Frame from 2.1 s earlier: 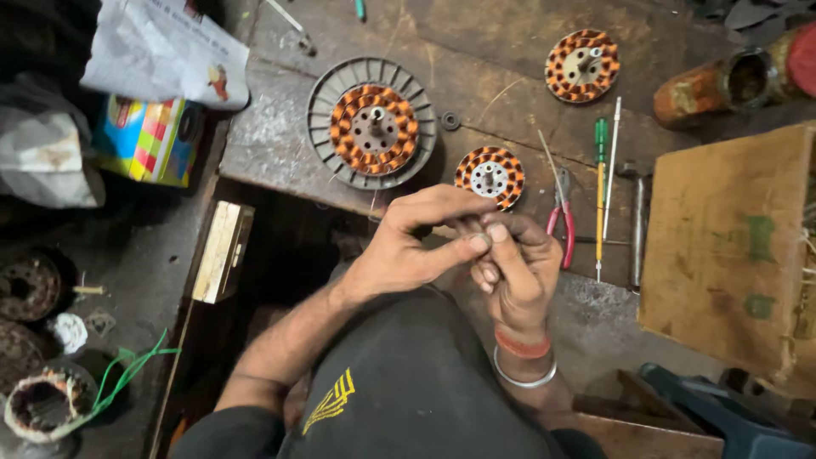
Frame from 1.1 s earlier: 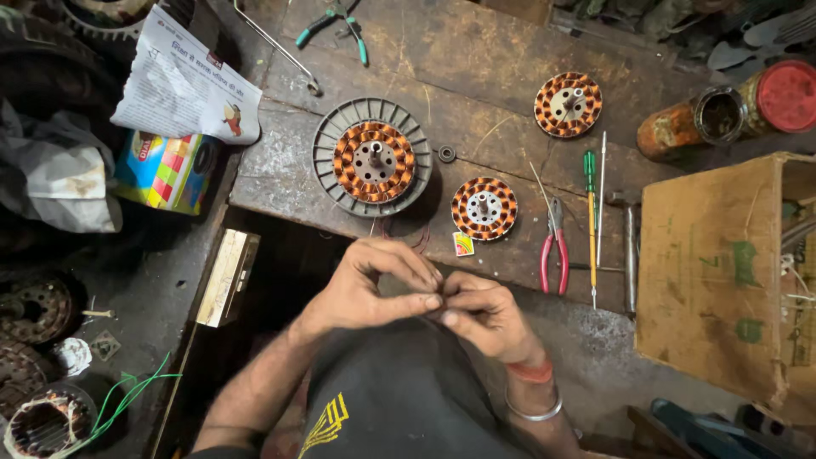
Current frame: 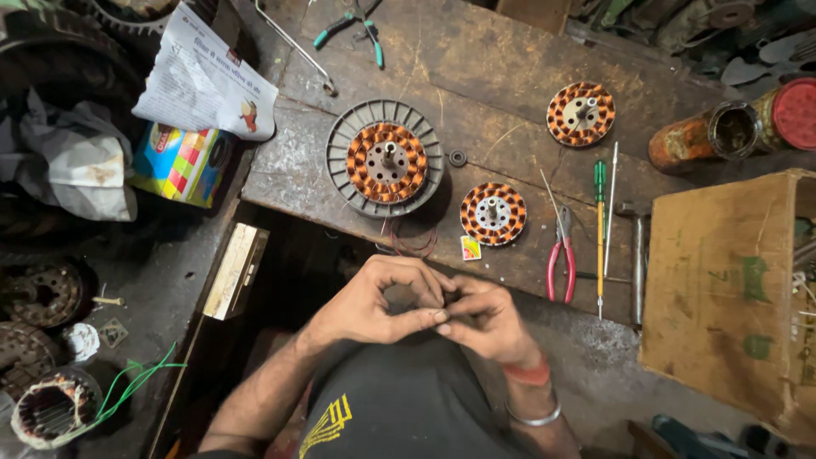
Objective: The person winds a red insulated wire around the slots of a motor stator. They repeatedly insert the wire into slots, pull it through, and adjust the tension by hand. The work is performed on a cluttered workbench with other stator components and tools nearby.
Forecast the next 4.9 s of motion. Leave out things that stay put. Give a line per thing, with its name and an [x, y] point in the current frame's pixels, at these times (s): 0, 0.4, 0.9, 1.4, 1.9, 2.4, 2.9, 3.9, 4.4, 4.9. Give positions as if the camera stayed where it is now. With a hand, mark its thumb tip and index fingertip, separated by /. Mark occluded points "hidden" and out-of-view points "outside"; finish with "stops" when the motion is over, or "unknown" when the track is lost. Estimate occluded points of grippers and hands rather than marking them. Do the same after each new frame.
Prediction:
red insulated wire: hidden hidden hidden [474, 251] [497, 281] [472, 311] [451, 327] [391, 373] [415, 342] [435, 316]
left hand: [438, 319]/[430, 312] [434, 310]/[431, 304] [433, 300]/[420, 286] [458, 308]/[456, 213] [396, 299]/[397, 283] [367, 305]/[362, 324] [416, 307]/[399, 306] [242, 226]/[260, 269] [239, 228]/[256, 271] [240, 228]/[255, 265]
right hand: [442, 331]/[441, 318] [440, 325]/[431, 319] [435, 319]/[440, 322] [472, 262]/[484, 252] [547, 274]/[546, 274] [604, 301]/[600, 304] [529, 290]/[552, 273] [555, 450]/outside unknown

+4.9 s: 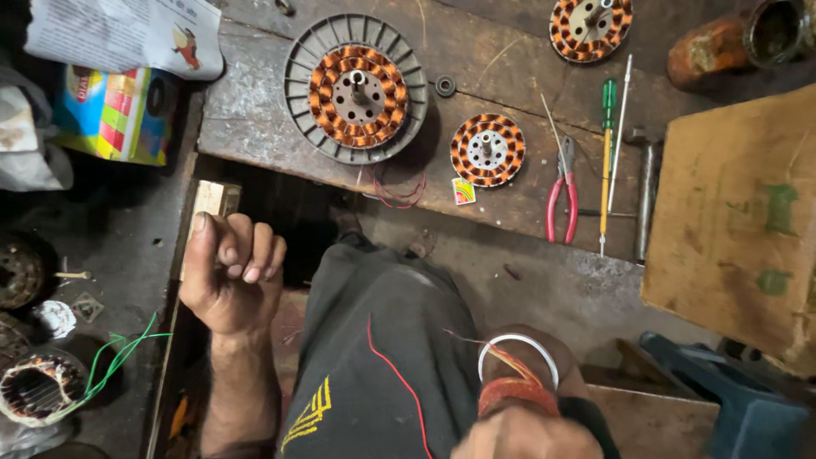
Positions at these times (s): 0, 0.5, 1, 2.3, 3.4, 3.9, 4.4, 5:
red insulated wire: [435, 299] [453, 270] [461, 263] [442, 265] hidden hidden [369, 227] [347, 167]
left hand: [200, 224]/[226, 264] [361, 172]/[314, 126] [349, 151]/[334, 129] [288, 76]/[277, 63] [414, 244]/[409, 239] [404, 267]/[396, 260] [386, 296]/[376, 264] [330, 176]/[338, 165]

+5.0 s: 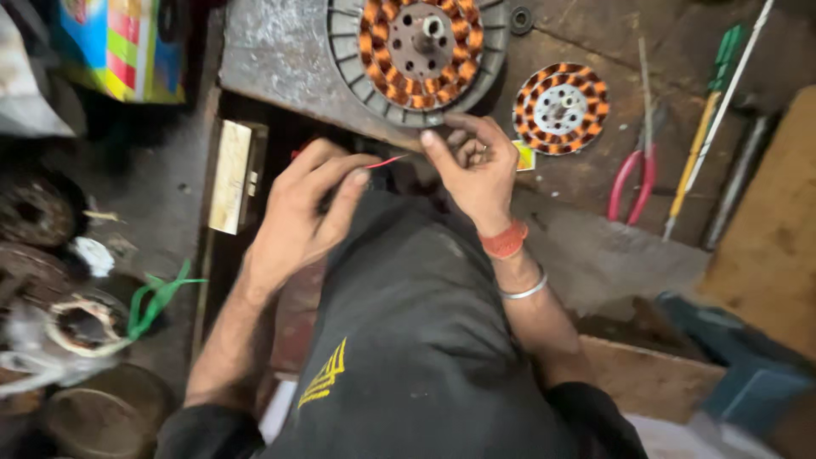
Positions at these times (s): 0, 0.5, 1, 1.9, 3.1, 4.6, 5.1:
red insulated wire: [380, 163] [401, 66] [428, 69] stops
left hand: [360, 176]/[369, 160] [384, 73]/[411, 45] [403, 84]/[422, 62] [397, 77]/[425, 55] stops
right hand: [431, 132]/[443, 117] [431, 99]/[435, 90] [440, 85]/[440, 80] [454, 87]/[447, 88] [432, 85]/[437, 84] [413, 89]/[418, 89] [418, 93]/[424, 94]

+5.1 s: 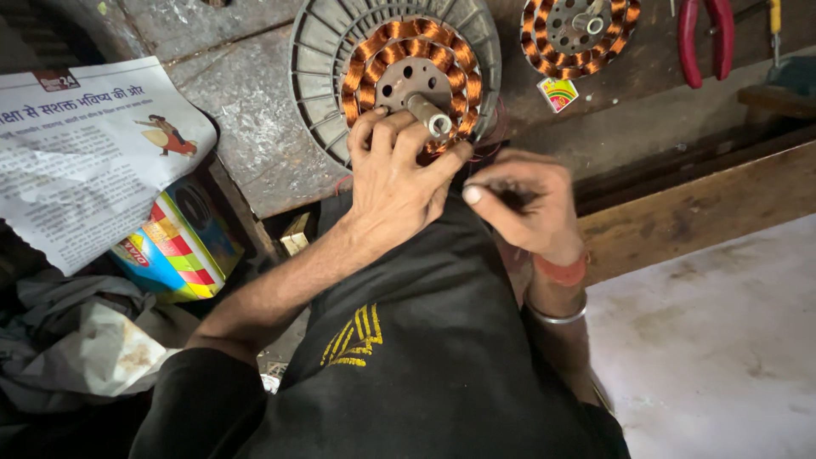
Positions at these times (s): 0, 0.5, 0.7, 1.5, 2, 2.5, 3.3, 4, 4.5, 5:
right hand: [477, 183]/[482, 179] [482, 171]/[484, 166] [472, 156]/[477, 155] [472, 159]/[476, 155] [477, 174]/[477, 166] [475, 189]/[477, 178] [473, 183]/[479, 174] [471, 179]/[477, 169] [469, 179]/[474, 169] [469, 178]/[471, 166]

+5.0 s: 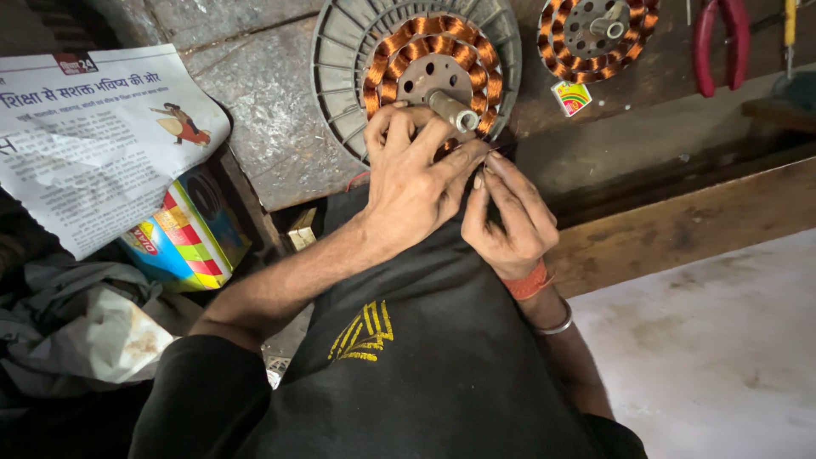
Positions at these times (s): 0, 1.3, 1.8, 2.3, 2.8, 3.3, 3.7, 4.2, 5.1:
right hand: [487, 178]/[491, 166] [489, 182]/[494, 171] [494, 176]/[504, 165] [506, 152]/[510, 147] [498, 150]/[501, 148] [491, 168]/[496, 161] [493, 168]/[496, 164] [496, 156]/[499, 151] [491, 191]/[495, 188]

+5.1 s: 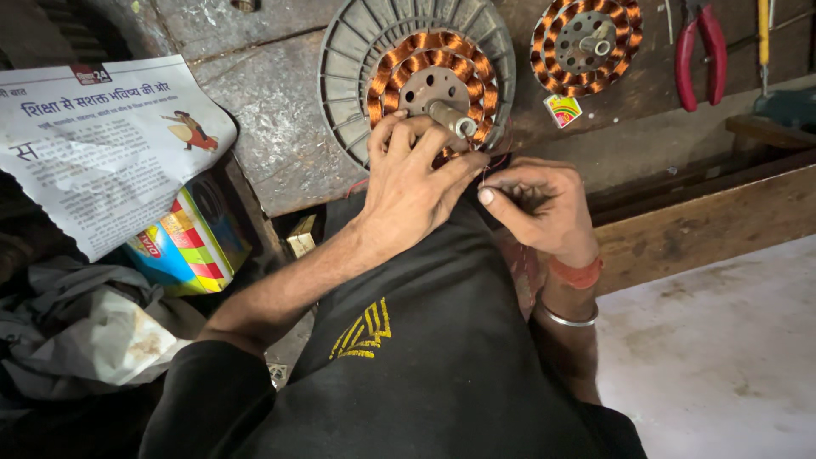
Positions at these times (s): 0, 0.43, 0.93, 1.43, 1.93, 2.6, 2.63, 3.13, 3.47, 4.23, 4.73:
right hand: [487, 195]/[491, 192] [492, 165]/[494, 159] [486, 176]/[489, 170] [494, 163]/[496, 159] [487, 174]/[488, 170] [484, 169]/[486, 166] [483, 174]/[485, 172] [487, 189]/[487, 185] [495, 156]/[495, 154] [495, 160]/[496, 158] [483, 171]/[486, 168]

